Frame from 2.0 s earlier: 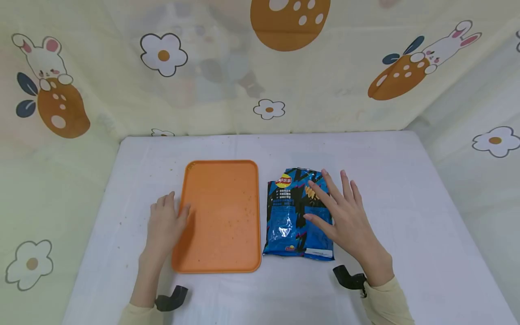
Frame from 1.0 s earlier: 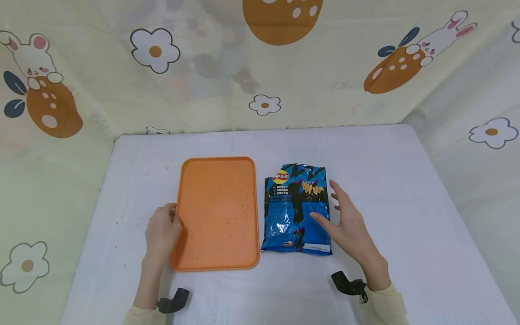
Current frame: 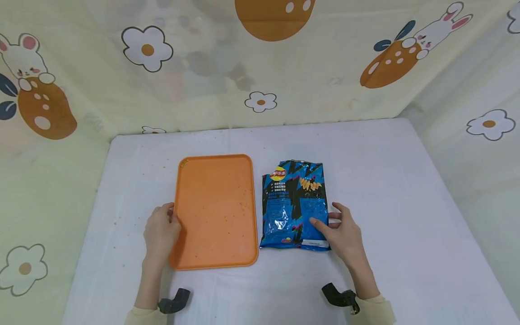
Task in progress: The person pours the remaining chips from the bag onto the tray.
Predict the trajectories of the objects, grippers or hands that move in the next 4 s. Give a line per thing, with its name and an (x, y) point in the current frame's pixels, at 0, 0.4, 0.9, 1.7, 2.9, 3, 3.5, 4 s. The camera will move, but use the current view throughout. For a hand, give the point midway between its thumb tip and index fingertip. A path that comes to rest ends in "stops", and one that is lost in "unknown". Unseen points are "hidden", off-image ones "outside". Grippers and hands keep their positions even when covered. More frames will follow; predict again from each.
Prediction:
blue chip bag: (295, 206) (294, 206) (294, 209) (294, 202) (291, 195) (290, 193) (288, 183) (270, 171)
right hand: (330, 209) (324, 212) (322, 218) (325, 208) (319, 209) (319, 209) (320, 207) (311, 196)

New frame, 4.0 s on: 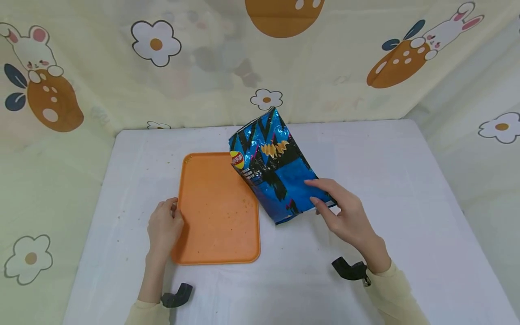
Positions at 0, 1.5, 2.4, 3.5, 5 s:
blue chip bag: (276, 169) (244, 170) (245, 179) (248, 182) (254, 184)
right hand: (316, 194) (289, 183) (282, 183) stops

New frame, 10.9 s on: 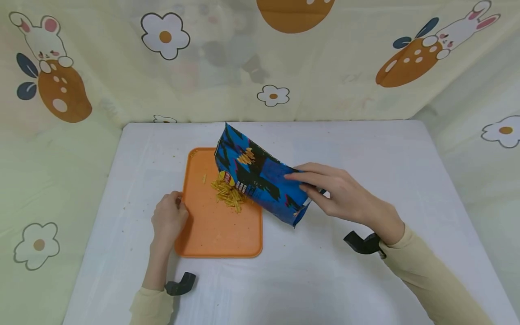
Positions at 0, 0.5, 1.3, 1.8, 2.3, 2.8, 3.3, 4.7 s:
blue chip bag: (260, 176) (271, 174) (315, 179) (349, 182) (352, 184) (339, 183) (326, 185) (297, 196)
right hand: (302, 185) (307, 189) (348, 196) (379, 200) (378, 199) (365, 197) (351, 199) (285, 218)

